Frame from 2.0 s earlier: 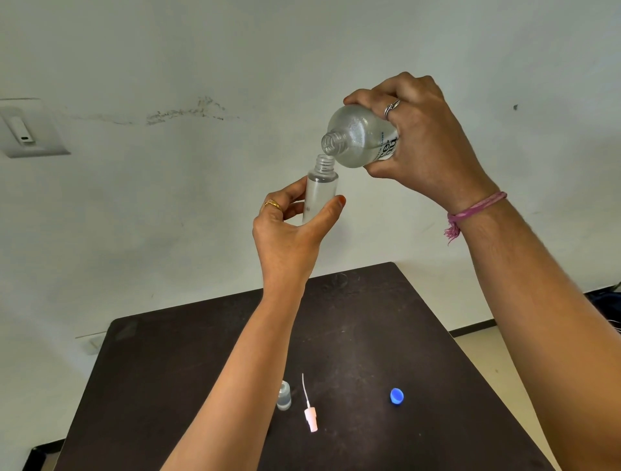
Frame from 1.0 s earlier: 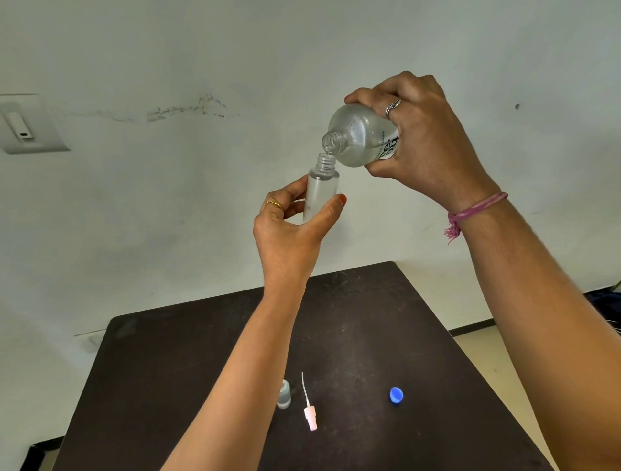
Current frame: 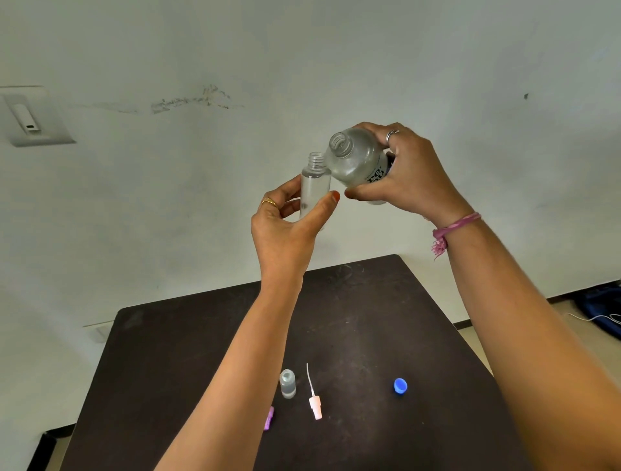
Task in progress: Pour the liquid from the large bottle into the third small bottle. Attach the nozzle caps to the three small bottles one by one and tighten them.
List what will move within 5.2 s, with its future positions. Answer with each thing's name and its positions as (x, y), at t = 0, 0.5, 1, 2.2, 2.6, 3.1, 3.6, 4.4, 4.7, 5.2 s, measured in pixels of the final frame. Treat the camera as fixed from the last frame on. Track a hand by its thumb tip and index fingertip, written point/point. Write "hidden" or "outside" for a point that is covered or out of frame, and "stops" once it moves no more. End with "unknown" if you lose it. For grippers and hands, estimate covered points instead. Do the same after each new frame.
large clear labeled bottle: (361, 162) (350, 225) (356, 298) (369, 353) stops
small clear cylindrical bottle: (314, 188) (290, 239) (279, 306) (238, 349) (223, 349) (199, 357) (193, 393) (203, 398) stops
pink screw cap: hidden hidden hidden (213, 442) (213, 442) (213, 442) (213, 442) (213, 442) (213, 442) (225, 423)
left hand: (334, 191)/(306, 176) (307, 245)/(282, 227) (294, 313)/(277, 295) (249, 356)/(235, 336) (236, 357)/(222, 337) (210, 365)/(197, 345) (202, 404)/(194, 382) (205, 417)/(191, 388) (199, 423)/(189, 396) (206, 415)/(191, 387)
right hand: (346, 194)/(350, 135) (336, 238)/(346, 200) (340, 307)/(359, 276) (356, 363)/(374, 334) (355, 359)/(380, 324) (327, 365)/(346, 339) (279, 403)/(281, 381) (229, 445)/(228, 420) (205, 461)/(214, 422) (219, 431)/(217, 418)

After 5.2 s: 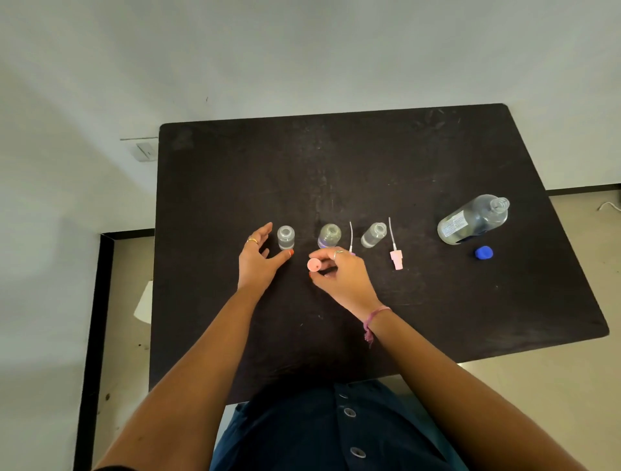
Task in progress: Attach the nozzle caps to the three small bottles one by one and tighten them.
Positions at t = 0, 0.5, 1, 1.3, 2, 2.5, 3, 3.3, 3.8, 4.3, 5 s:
small clear cylindrical bottle: (285, 238) (286, 230) (319, 186) (361, 132) outside outside outside outside outside outside outside
pink screw cap: (314, 264) (344, 236) (397, 154) (447, 97) outside outside outside outside outside outside outside
left hand: (291, 254)/(270, 225) (297, 242)/(285, 222) (330, 200)/(317, 175) (378, 151)/(354, 121) (553, 4)/outside outside outside outside outside outside (499, 12)/outside
right hand: (313, 271)/(309, 259) (341, 244)/(346, 228) (395, 169)/(401, 147) (448, 114)/(449, 78) outside outside outside outside outside outside outside

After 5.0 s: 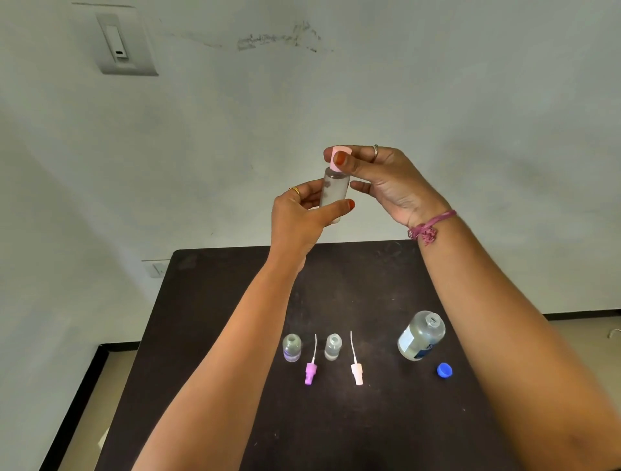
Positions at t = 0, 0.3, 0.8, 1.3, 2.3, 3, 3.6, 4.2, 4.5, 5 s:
small clear cylindrical bottle: (334, 191) (323, 196) (301, 202) (294, 241) stops
pink screw cap: (341, 158) (327, 162) (307, 183) (296, 228) stops
small clear bottle with purple label: (292, 348) (292, 348) (292, 348) (292, 348) (292, 348) (292, 348) (292, 348) (296, 326) (309, 300) (326, 282)
purple spray nozzle with tube: (310, 371) (310, 371) (310, 371) (310, 371) (310, 371) (310, 371) (314, 368) (330, 318) (349, 255) (352, 229)
left hand: (349, 200)/(327, 184) (340, 201)/(315, 189) (309, 218)/(292, 193) (244, 251)/(242, 241) (250, 280)/(252, 269) (274, 347)/(277, 313) (300, 359)/(292, 332) (307, 336)/(299, 314) (322, 312)/(311, 290) (341, 294)/(324, 270)
right hand: (333, 158)/(326, 155) (318, 163)/(320, 159) (291, 208)/(302, 202) (288, 243)/(296, 236) (294, 250)/(305, 242) (314, 340)/(306, 331) (320, 382)/(303, 371) (331, 319)/(327, 307) (353, 254)/(352, 244) (354, 225)/(352, 215)

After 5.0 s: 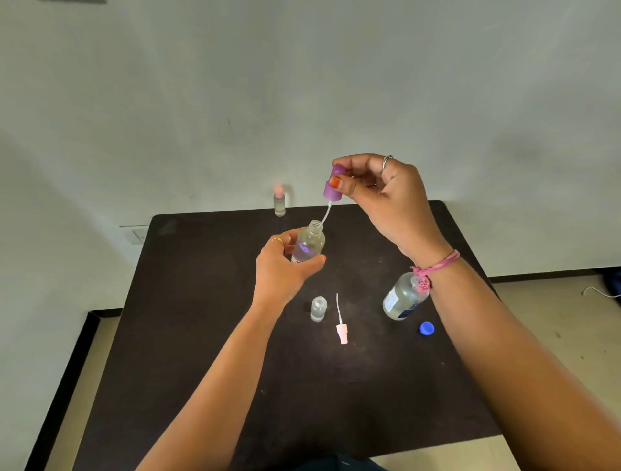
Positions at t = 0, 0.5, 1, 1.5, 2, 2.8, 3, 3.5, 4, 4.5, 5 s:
small clear bottle with purple label: (309, 244) (317, 230) (324, 226) (318, 226) (308, 225) (276, 214) (268, 217) (264, 220) (262, 208) stops
purple spray nozzle with tube: (334, 186) (328, 201) (336, 195) (330, 195) (317, 191) (280, 191) (268, 195) (263, 205) (262, 195) stops
left hand: (323, 256)/(306, 231) (334, 238)/(312, 215) (341, 234)/(324, 212) (337, 238)/(324, 215) (328, 234)/(312, 214) (279, 220)/(269, 203) (273, 232)/(258, 207) (220, 230)/(219, 219) (218, 240)/(218, 228) (223, 248)/(223, 235) (262, 275)/(265, 261)
right hand: (335, 181)/(334, 170) (325, 197)/(320, 178) (323, 215)/(330, 194) (313, 219)/(309, 192) (300, 208)/(292, 198) (264, 219)/(279, 206) (260, 220)/(273, 209) (257, 221)/(269, 217) (257, 213)/(270, 212) (261, 222)/(270, 215) (300, 241)/(298, 233)

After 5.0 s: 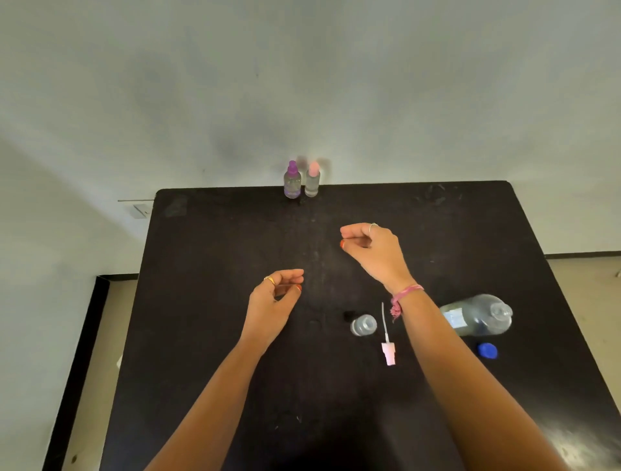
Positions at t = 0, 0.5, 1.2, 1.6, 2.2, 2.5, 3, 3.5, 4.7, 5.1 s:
small slim clear bottle: (364, 325) (364, 325) (366, 317) (392, 288) (438, 265) (454, 268) (463, 274) (458, 272) (416, 274) (390, 264)
pink spray nozzle with tube: (389, 351) (389, 351) (408, 331) (535, 228) (525, 228) (532, 250) (539, 249) (535, 251) (454, 242) (426, 225)
left hand: (297, 287)/(302, 271) (364, 348)/(351, 303) (376, 328)/(363, 302) (401, 294)/(387, 271) (453, 280)/(418, 238) (474, 277)/(435, 238) (486, 282)/(441, 242) (479, 282)/(440, 237) (439, 277)/(411, 246) (420, 267)/(383, 238)
right hand: (345, 243)/(341, 231) (402, 354)/(378, 343) (410, 333)/(395, 323) (544, 228)/(539, 200) (526, 230)/(519, 203) (518, 249)/(524, 224) (525, 266)/(508, 216) (502, 295)/(480, 220) (437, 261)/(414, 223) (382, 238)/(392, 212)

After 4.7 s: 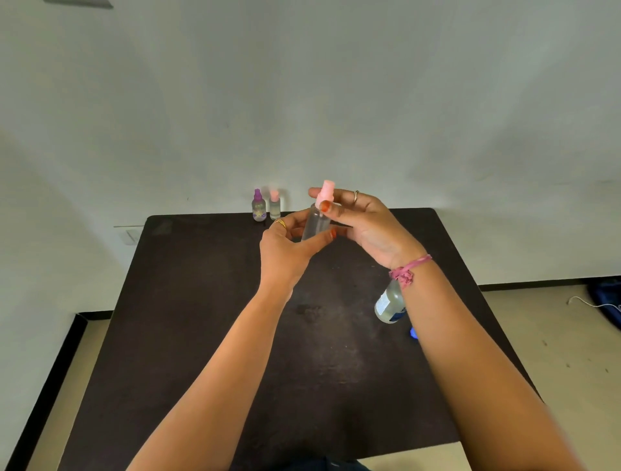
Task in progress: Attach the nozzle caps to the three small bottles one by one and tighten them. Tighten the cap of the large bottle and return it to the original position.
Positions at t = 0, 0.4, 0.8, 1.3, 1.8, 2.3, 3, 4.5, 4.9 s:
large clear labeled bottle: (392, 302) (392, 302) (392, 302) (392, 302) (392, 302) (392, 302) (392, 302) (392, 302) (401, 292)
small slim clear bottle: (315, 224) (304, 223) (287, 218) (251, 209) (248, 225) (240, 212) stops
pink spray nozzle with tube: (325, 194) (317, 192) (292, 187) (252, 185) (248, 208) (238, 199) stops
blue screw cap: (413, 333) (413, 333) (413, 333) (413, 333) (413, 333) (413, 333) (413, 333) (416, 330) (428, 317)
left hand: (333, 229)/(315, 212) (323, 225)/(302, 213) (304, 220)/(285, 209) (259, 215)/(248, 202) (209, 236)/(207, 224) (203, 245)/(204, 236) (215, 262)/(218, 250) (418, 323)/(381, 277) (415, 312)/(398, 279)
right hand: (319, 207)/(311, 193) (292, 200)/(307, 195) (283, 194)/(282, 187) (241, 218)/(253, 209) (239, 225)/(250, 223) (234, 216)/(246, 213) (246, 247)/(251, 237) (413, 337)/(410, 319) (425, 324)/(425, 308)

